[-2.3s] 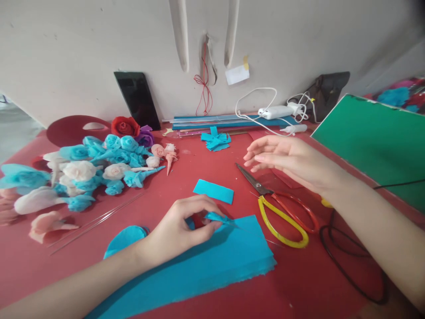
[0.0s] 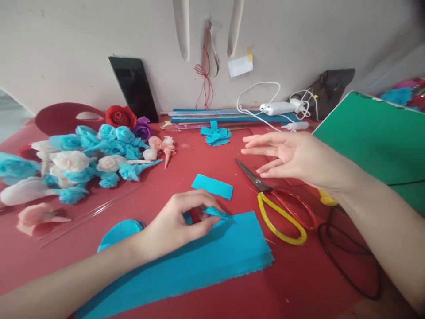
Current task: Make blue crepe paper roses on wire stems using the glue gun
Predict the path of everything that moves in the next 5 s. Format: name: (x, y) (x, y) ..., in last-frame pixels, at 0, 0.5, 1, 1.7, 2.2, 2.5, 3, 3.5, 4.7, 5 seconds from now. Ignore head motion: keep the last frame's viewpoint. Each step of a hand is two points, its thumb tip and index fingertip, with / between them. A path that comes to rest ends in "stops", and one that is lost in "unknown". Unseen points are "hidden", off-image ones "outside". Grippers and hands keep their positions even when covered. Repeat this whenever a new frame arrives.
blue paper rosebud on wire stem: (215, 213) (216, 215) (215, 214) (214, 214) (214, 214) (214, 214) (214, 214) (214, 214) (195, 181) (196, 184)
left hand: (218, 217)/(223, 216) (217, 218)/(223, 217) (217, 221)/(223, 219) (217, 221)/(223, 218) (218, 221)/(222, 219) (219, 223)/(221, 219) (217, 222)/(222, 219) (218, 222)/(222, 219) (199, 184)/(201, 184) (201, 190)/(205, 189)
right hand: (261, 173)/(248, 146) (252, 146)/(258, 127) (205, 105)/(205, 106) (212, 112)/(211, 111) (215, 96)/(213, 103) (219, 78)/(218, 84) (212, 125)/(216, 125) (210, 123)/(210, 121) (204, 203)/(205, 190) (207, 190)/(210, 201)

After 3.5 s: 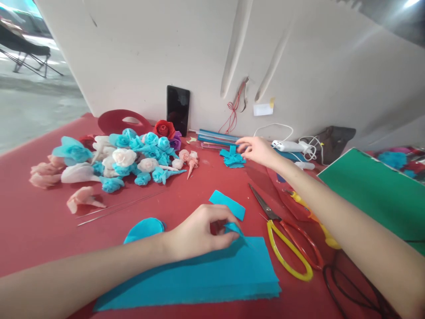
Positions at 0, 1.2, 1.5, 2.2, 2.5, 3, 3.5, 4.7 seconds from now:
blue paper rosebud on wire stem: (233, 229) (231, 194) (234, 197) (319, 142) (313, 147) (352, 122) (354, 119) (325, 127)
left hand: (237, 236)/(239, 235) (234, 197)/(235, 198) (238, 202)/(241, 203) (273, 210)/(276, 201) (290, 190)/(294, 202) (272, 181)/(274, 190) (253, 180)/(252, 177) (244, 155)/(241, 152)
right hand: (234, 148)/(233, 146) (238, 213)/(239, 204) (242, 204)/(243, 213) (314, 161)/(305, 175) (308, 166)/(298, 184) (344, 141)/(337, 152) (335, 138)/(344, 148) (321, 140)/(322, 147)

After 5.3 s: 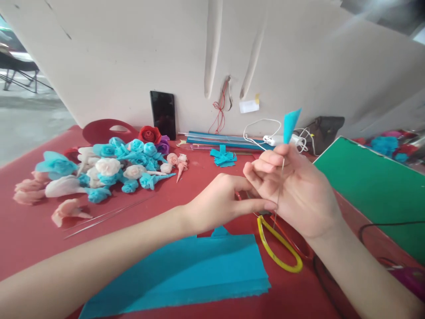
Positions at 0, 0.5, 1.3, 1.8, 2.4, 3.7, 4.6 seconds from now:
blue paper rosebud on wire stem: (290, 125) (252, 146) (240, 169) (255, 178) (251, 184) (265, 192) (242, 217)
left hand: (275, 211)/(263, 213) (205, 139)/(211, 132) (242, 184)/(248, 175) (250, 195)/(268, 177) (258, 201)/(278, 187) (254, 214)/(282, 171) (215, 243)/(236, 230)
right hand: (276, 144)/(285, 152) (255, 159)/(251, 164) (244, 185)/(237, 187) (241, 187)/(240, 174) (235, 189)/(235, 177) (243, 183)/(232, 183) (249, 232)/(249, 246)

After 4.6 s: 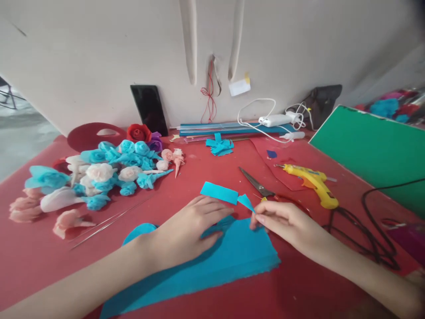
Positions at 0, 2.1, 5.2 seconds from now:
small blue paper petal piece: (226, 221) (226, 221) (220, 204)
left hand: (221, 231)/(241, 216) (223, 216)/(234, 214) (218, 201)/(218, 187)

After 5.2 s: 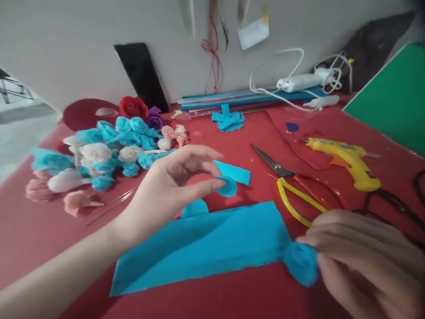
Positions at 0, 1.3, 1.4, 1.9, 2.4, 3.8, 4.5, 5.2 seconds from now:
blue paper rosebud on wire stem: hidden (245, 215) (246, 213) (246, 213) (248, 210) (239, 202) stops
small blue paper petal piece: (226, 186) (224, 210) (221, 204) (221, 204) (222, 205) (225, 213) (229, 212) (233, 222)
left hand: (224, 183)/(223, 166) (228, 206)/(220, 207) (226, 200)/(221, 205) (226, 197)/(223, 204) (225, 197)/(223, 204) (231, 207)/(230, 210) (239, 230)/(257, 218) (239, 225)/(246, 245)

